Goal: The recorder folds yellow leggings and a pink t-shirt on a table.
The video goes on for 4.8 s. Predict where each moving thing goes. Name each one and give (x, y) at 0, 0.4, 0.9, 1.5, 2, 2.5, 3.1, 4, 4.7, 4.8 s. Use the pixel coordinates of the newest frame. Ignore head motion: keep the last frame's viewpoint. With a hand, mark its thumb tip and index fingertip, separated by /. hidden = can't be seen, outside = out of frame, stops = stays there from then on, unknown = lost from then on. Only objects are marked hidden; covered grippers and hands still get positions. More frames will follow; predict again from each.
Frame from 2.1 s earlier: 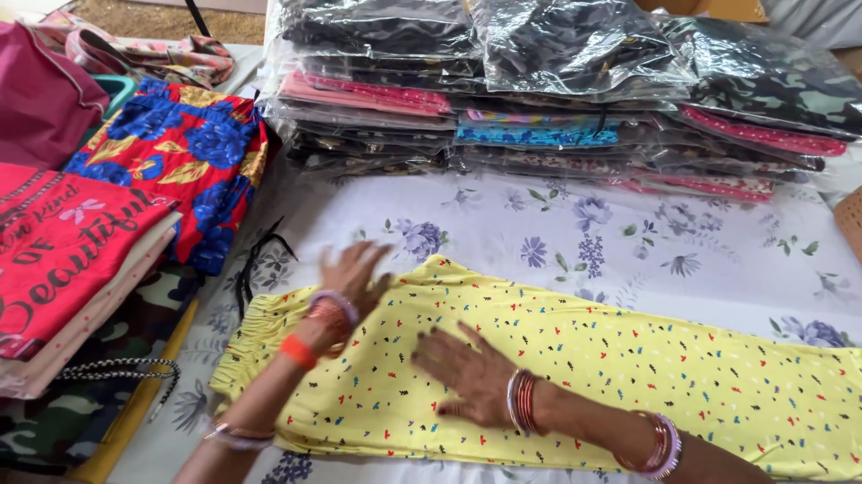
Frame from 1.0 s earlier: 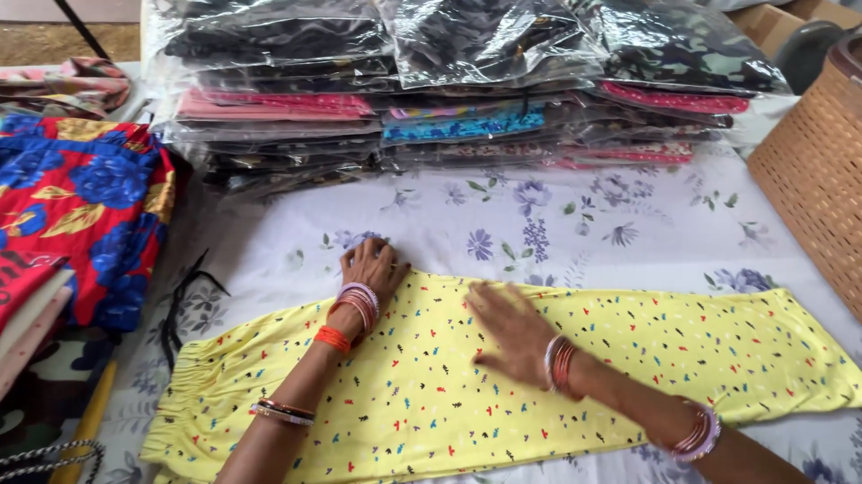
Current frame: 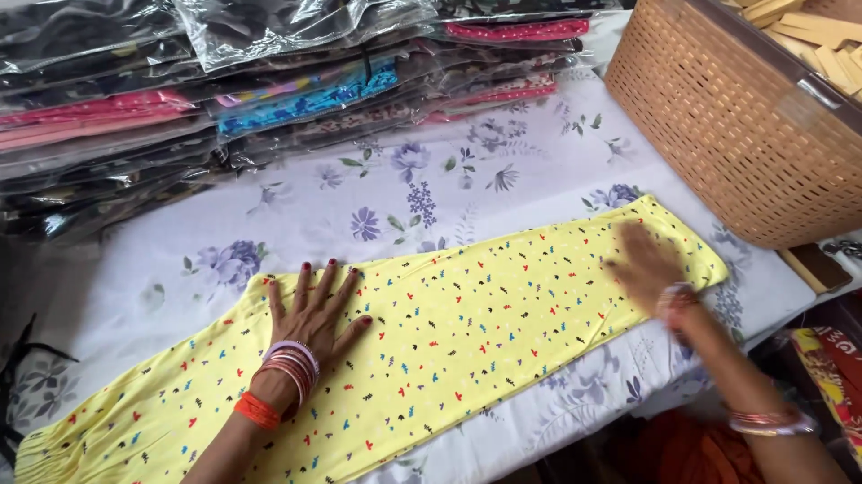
yellow patterned leggings: (397, 350) (397, 350) (397, 350) (397, 350) (397, 350) (382, 360) (386, 353) (377, 364) (393, 353) (393, 355)
left hand: (367, 319)/(353, 269) (378, 316)/(368, 267) (454, 343)/(445, 288) (464, 337)/(446, 279) (343, 300)/(315, 255) (357, 332)/(334, 279) (218, 446)/(206, 435) (284, 298)/(249, 284) (266, 316)/(253, 303) (267, 340)/(259, 327)
right hand: (602, 268)/(621, 226) (642, 249)/(664, 212) (643, 201)/(647, 198) (589, 247)/(596, 210) (648, 229)/(674, 197) (658, 237)/(689, 231) (657, 247)/(676, 237) (656, 241)/(667, 226) (658, 230)/(670, 225) (659, 229)/(669, 225)

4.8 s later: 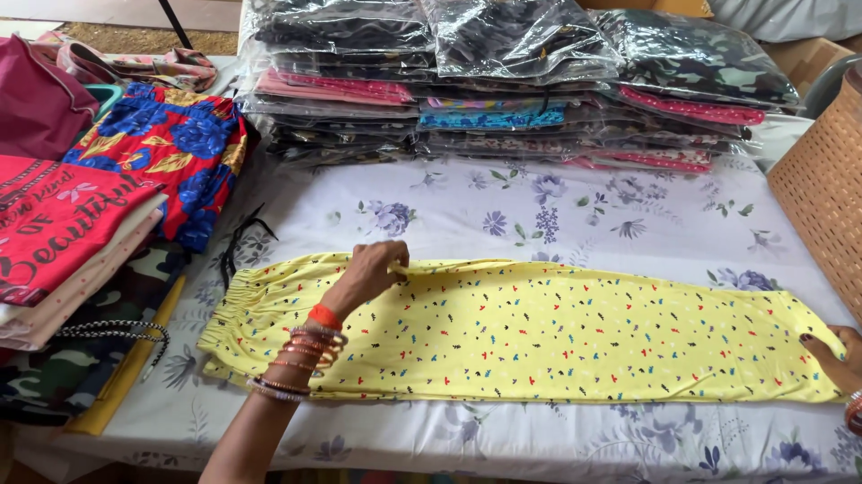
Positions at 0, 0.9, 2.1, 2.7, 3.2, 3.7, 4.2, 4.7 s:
yellow patterned leggings: (492, 332) (478, 328) (492, 328) (492, 328) (492, 328) (494, 322) (444, 324) (422, 320)
left hand: (404, 276)/(402, 264) (429, 292)/(433, 263) (455, 298)/(440, 247) (463, 296)/(446, 246) (480, 292)/(476, 242) (474, 271)/(472, 237) (480, 255)/(498, 259) (453, 285)/(461, 290)
right hand: (799, 334)/(814, 336) (444, 293)/(445, 250) (470, 291)/(474, 248) (511, 275)/(510, 235) (778, 338)/(851, 318) (796, 327)/(813, 336) (595, 323)/(599, 254) (472, 334)/(459, 319)

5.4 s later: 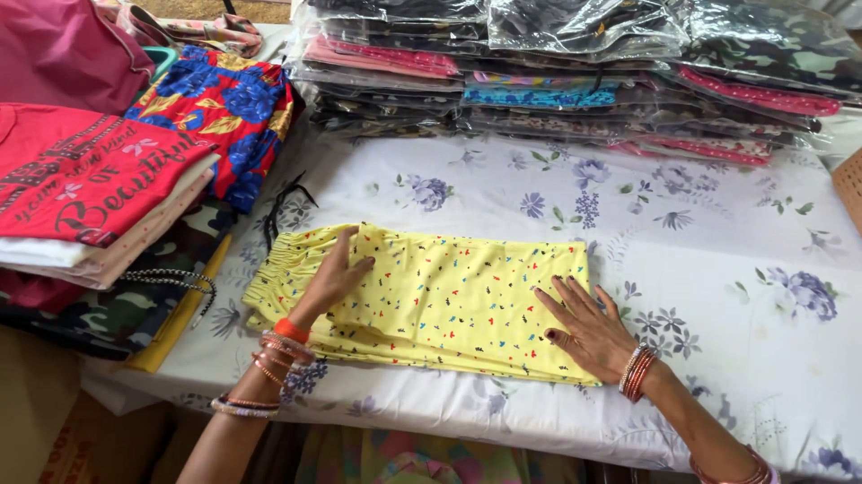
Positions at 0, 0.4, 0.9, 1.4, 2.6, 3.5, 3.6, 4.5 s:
yellow patterned leggings: (431, 301) (432, 301) (446, 293) (530, 305) (542, 301) (543, 300) (543, 296) (556, 296)
left hand: (375, 257)/(362, 232) (382, 278)/(378, 239) (404, 277)/(399, 238) (481, 307)/(475, 254) (519, 295)/(516, 230) (501, 314)/(511, 243) (495, 303)/(509, 241) (534, 263)/(541, 233)
right hand: (548, 334)/(541, 289) (577, 295)/(601, 280) (617, 272)/(630, 268) (695, 306)/(704, 290) (663, 351)/(670, 348) (709, 399)/(706, 372) (737, 362)/(719, 353) (701, 264)/(701, 246)

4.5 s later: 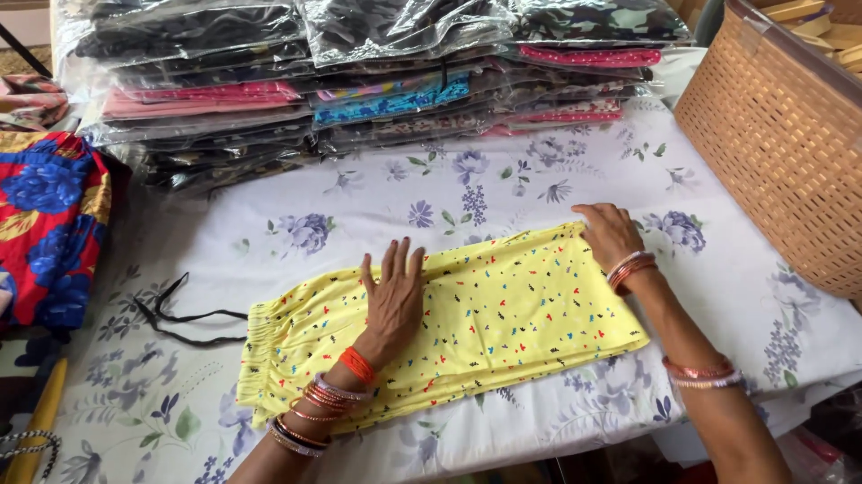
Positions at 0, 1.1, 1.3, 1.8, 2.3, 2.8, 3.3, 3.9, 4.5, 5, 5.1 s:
yellow patterned leggings: (444, 320) (423, 340) (423, 340) (423, 340) (426, 336) (419, 349) (381, 350) (359, 351) (350, 341) stops
left hand: (420, 284)/(417, 252) (434, 323)/(395, 270) (450, 331)/(408, 272) (478, 417)/(447, 337) (421, 353)/(413, 306) (436, 293)/(431, 271) (481, 382)/(467, 338) (448, 427)/(443, 385) (407, 469)/(427, 435) (331, 317)/(291, 279) (314, 318)/(276, 280)
right hand: (575, 234)/(570, 217) (598, 332)/(610, 285) (588, 328)/(600, 289) (539, 254)/(549, 215) (572, 278)/(590, 239) (584, 269)/(593, 228) (465, 237)/(452, 195) (294, 344)/(287, 297) (327, 315)/(310, 279) (373, 302)/(378, 253) (377, 304)/(382, 253)

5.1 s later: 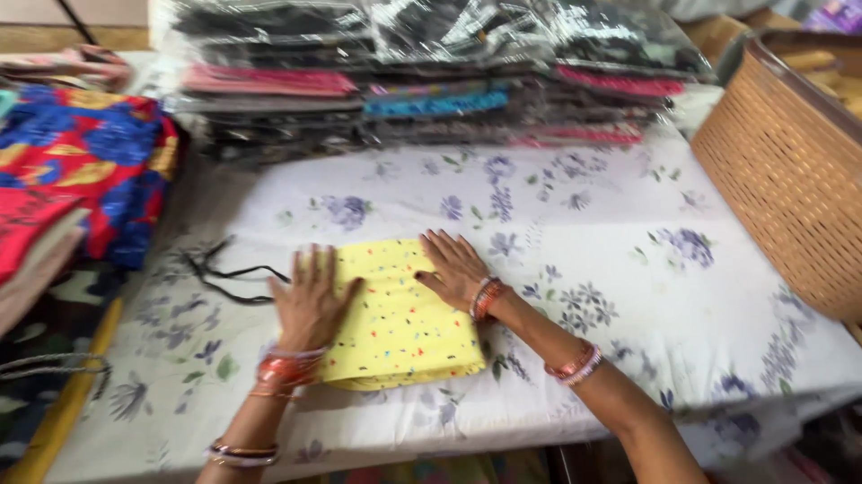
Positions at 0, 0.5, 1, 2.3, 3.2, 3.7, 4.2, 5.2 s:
yellow patterned leggings: (387, 312) (387, 312) (390, 307) (460, 304) (447, 304) (465, 302) (370, 256) outside
left hand: (363, 284)/(332, 248) (347, 299)/(328, 259) (333, 297)/(301, 262) (458, 285)/(439, 240) (398, 310)/(364, 264) (398, 332)/(373, 271) (276, 240)/(281, 204) outside
right hand: (418, 280)/(425, 238) (425, 327)/(419, 277) (469, 332)/(461, 295) (462, 268)/(469, 225) (511, 346)/(511, 291) (530, 285)/(521, 256) (432, 243)/(424, 219) (70, 329)/(7, 258)

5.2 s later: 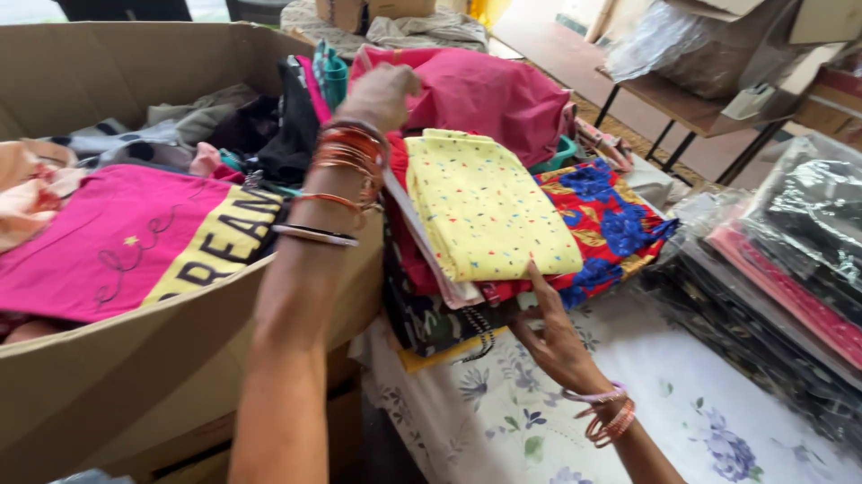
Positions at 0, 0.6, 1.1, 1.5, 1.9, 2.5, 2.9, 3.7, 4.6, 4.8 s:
pink t-shirt with yellow lettered stripe: (141, 242) (141, 242) (158, 243) (172, 233) (290, 245) (611, 279) outside outside outside outside
left hand: (396, 102)/(405, 100) (178, 190)/(172, 177) (94, 206)/(56, 196) (126, 194)/(89, 181) unknown
right hand: (511, 327)/(533, 265) (590, 432)/(578, 400) (588, 434)/(578, 410) (581, 439)/(570, 409) (565, 431)/(555, 401) (597, 427)/(595, 385) outside/(822, 459) outside unknown

